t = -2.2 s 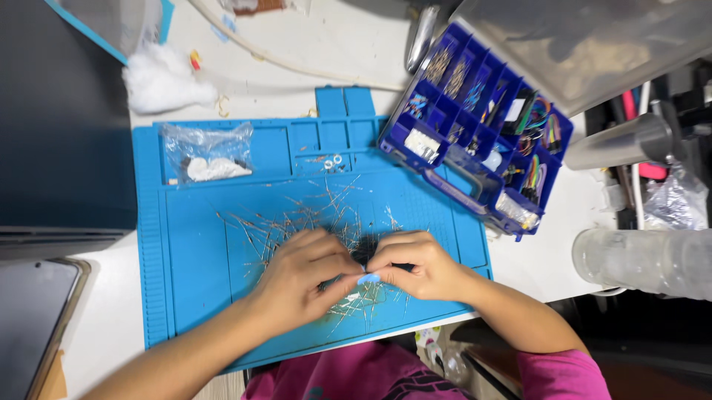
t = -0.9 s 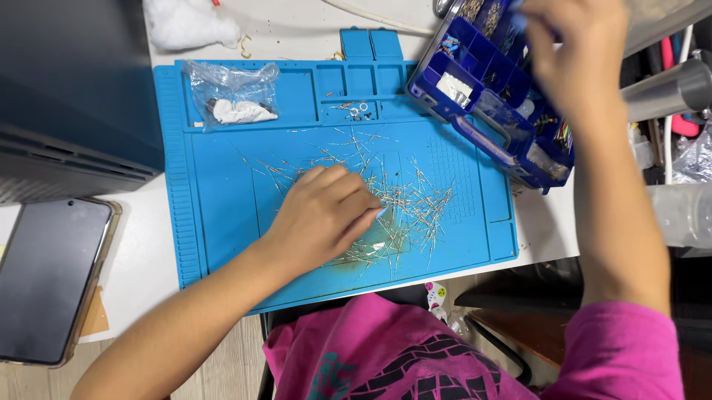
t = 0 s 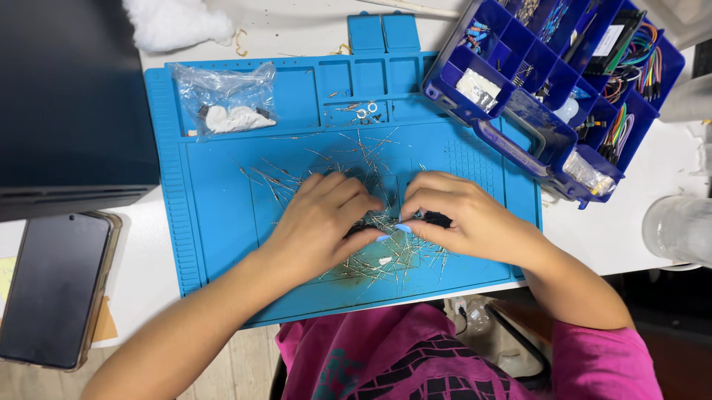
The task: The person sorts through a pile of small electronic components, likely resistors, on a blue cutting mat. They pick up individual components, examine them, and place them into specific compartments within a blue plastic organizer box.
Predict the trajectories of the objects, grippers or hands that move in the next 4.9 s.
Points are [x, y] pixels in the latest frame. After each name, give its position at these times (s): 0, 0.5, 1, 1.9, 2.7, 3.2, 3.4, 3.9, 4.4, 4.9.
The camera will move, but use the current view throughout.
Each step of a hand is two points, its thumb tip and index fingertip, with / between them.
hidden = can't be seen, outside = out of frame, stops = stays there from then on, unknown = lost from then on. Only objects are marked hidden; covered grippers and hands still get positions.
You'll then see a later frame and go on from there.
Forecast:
left hand: [382, 232]/[379, 211] [391, 234]/[388, 224] [387, 222]/[384, 226] [385, 217]/[381, 216] [371, 218]/[372, 220] [366, 211]/[365, 205] [380, 229]/[376, 198] [383, 227]/[381, 203] [374, 206]/[367, 201] [380, 208]/[371, 208]
right hand: [408, 221]/[403, 221] [408, 219]/[398, 217] [405, 221]/[391, 207] [416, 215]/[407, 209] outside [531, 49]/[521, 44] [458, 174]/[452, 164] [426, 232]/[421, 199] [454, 201]/[445, 192] [458, 195]/[445, 182]

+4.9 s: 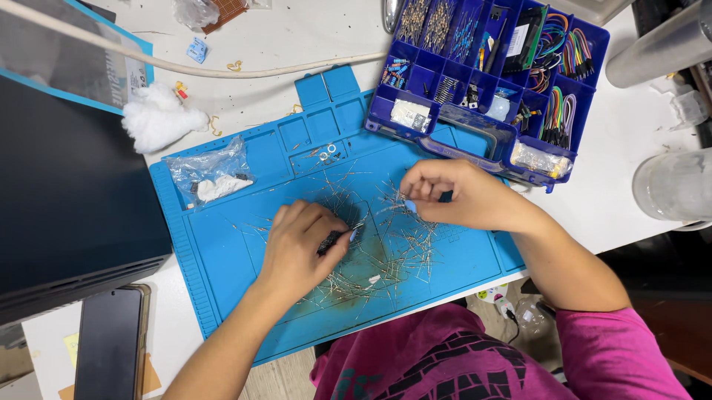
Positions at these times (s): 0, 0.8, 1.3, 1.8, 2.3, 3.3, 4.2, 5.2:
left hand: [351, 233]/[343, 234] [355, 233]/[349, 234] [356, 236]/[351, 235] [356, 239]/[351, 239] [352, 236]/[350, 236] [355, 240]/[353, 233] [358, 241]/[357, 238] [365, 243]/[370, 227]
right hand: [418, 206]/[403, 198] [411, 207]/[401, 209] [396, 202]/[390, 200] [390, 196]/[391, 197] [398, 205]/[394, 197] [399, 214]/[400, 209] [389, 224]/[384, 217] [407, 189]/[404, 191]

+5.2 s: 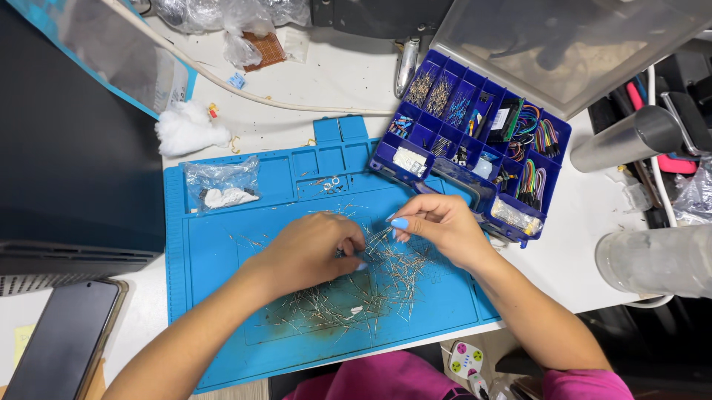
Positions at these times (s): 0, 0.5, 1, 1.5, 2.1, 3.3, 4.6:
small bunch of resistors: [379, 236] [385, 230] [383, 232] [383, 235] [444, 168] [444, 87] hidden
left hand: [355, 263]/[361, 250] [372, 240]/[376, 245] [375, 240]/[377, 252] [374, 244]/[372, 260] [369, 256]/[370, 264] [380, 280]/[370, 283] [340, 247]/[339, 237]
right hand: [399, 221]/[395, 223] [398, 217]/[392, 221] [395, 226]/[389, 224] [393, 227]/[388, 223] [456, 156]/[457, 163] [446, 74]/[449, 84] [383, 251]/[373, 242]

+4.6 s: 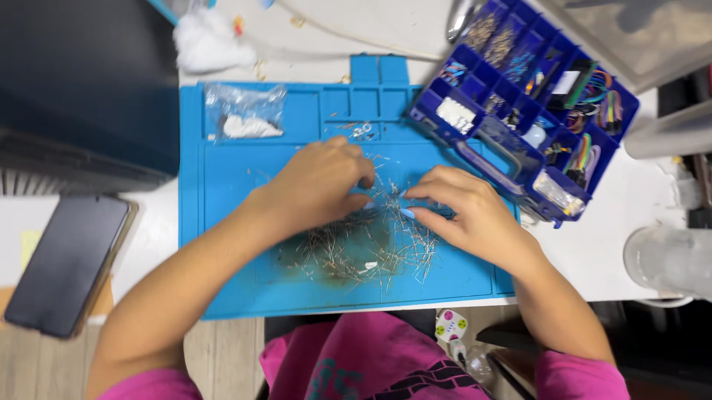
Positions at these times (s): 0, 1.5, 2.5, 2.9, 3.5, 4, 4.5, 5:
bunch of thin wire resistors: hidden [385, 211] [390, 215] [395, 221] [407, 189] [397, 200] [393, 203] [406, 190]
left hand: [362, 200]/[363, 189] [367, 214]/[365, 218] [371, 202]/[377, 197] [375, 214]/[380, 212] [364, 224]/[364, 211] [365, 235]/[362, 217] [365, 230]/[363, 230] [368, 220]/[371, 215]
right hand: [411, 209]/[402, 199] [385, 217]/[380, 209] [380, 215]/[382, 215] [381, 219]/[389, 222] [403, 193]/[404, 192] [401, 204]/[402, 196] [398, 208]/[397, 200] [410, 191]/[412, 195]

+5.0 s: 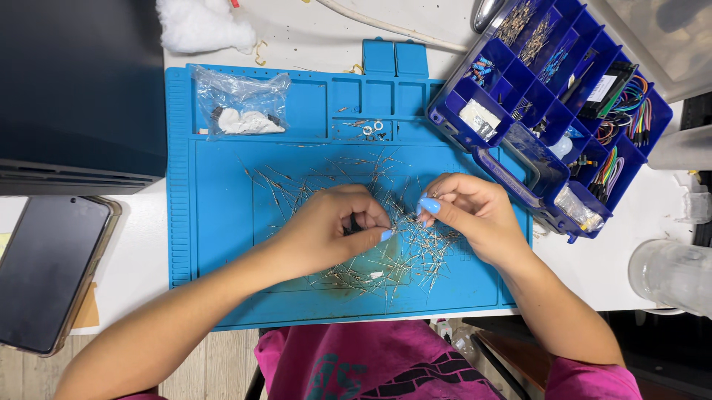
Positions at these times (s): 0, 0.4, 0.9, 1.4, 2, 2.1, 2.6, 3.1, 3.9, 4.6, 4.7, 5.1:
bunch of thin wire resistors: [423, 203] [424, 206] [403, 224] [402, 228] [399, 226] [395, 231] [390, 235] [392, 229] [418, 213] [417, 221] [417, 220] [436, 194]
small resistor: hidden hidden hidden hidden hidden hidden [391, 208] [394, 209] [411, 188] hidden hidden hidden
left hand: [381, 236]/[385, 231] [385, 228]/[389, 222] [391, 234]/[392, 228] [392, 239]/[391, 235] [398, 240]/[408, 211] [404, 241]/[415, 217] [384, 206]/[388, 208] [387, 209]/[390, 207] [406, 194]/[407, 190] [596, 57]/[591, 56] [586, 48]/[578, 49] [581, 61]/[570, 53]
right hand: [427, 204]/[429, 209] [428, 203]/[427, 206] [405, 231]/[408, 228] [401, 234]/[402, 228] [401, 234]/[401, 227] [399, 237]/[402, 232] [393, 239]/[391, 236] [399, 234]/[397, 228] [424, 217]/[417, 214] [420, 226]/[410, 218] [420, 228]/[409, 219] [445, 196]/[432, 191]

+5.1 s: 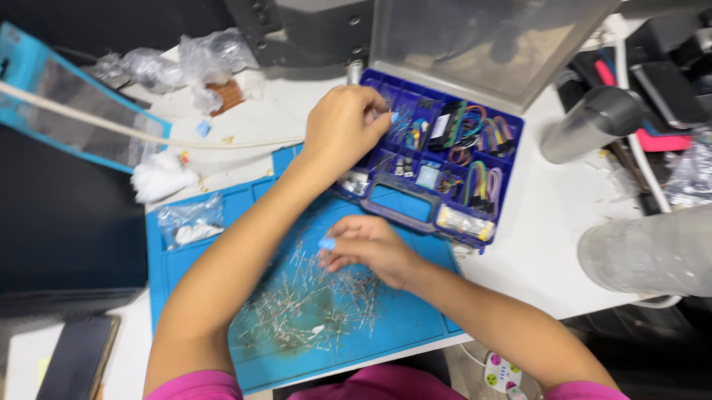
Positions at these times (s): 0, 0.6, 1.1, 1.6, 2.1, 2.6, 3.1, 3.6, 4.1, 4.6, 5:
bunch of thin wire resistors: [325, 244] [327, 238] [334, 230] [334, 229] [335, 231] [338, 232] [337, 229] [338, 230] [335, 242] [326, 250] [329, 245]
small resistor: hidden hidden hidden hidden hidden hidden hidden hidden [338, 224] [320, 223] [301, 230]
left hand: [387, 119]/[380, 117] [330, 256]/[325, 251] [321, 245]/[325, 247] [325, 249]/[325, 244] [331, 246]/[332, 248] [298, 238]/[292, 245] [401, 118]/[388, 124] [343, 167]/[341, 181] [335, 231]/[335, 219] [316, 215]/[316, 211] [302, 223]/[302, 221]
right hand: [328, 244]/[325, 243] [333, 231]/[332, 232] [340, 224]/[337, 227] [340, 226]/[337, 225] [338, 231]/[337, 224] [341, 229]/[339, 222] [339, 228]/[339, 222] [342, 226]/[341, 220] [336, 236]/[334, 231] [329, 244]/[326, 234] [332, 238]/[329, 226]

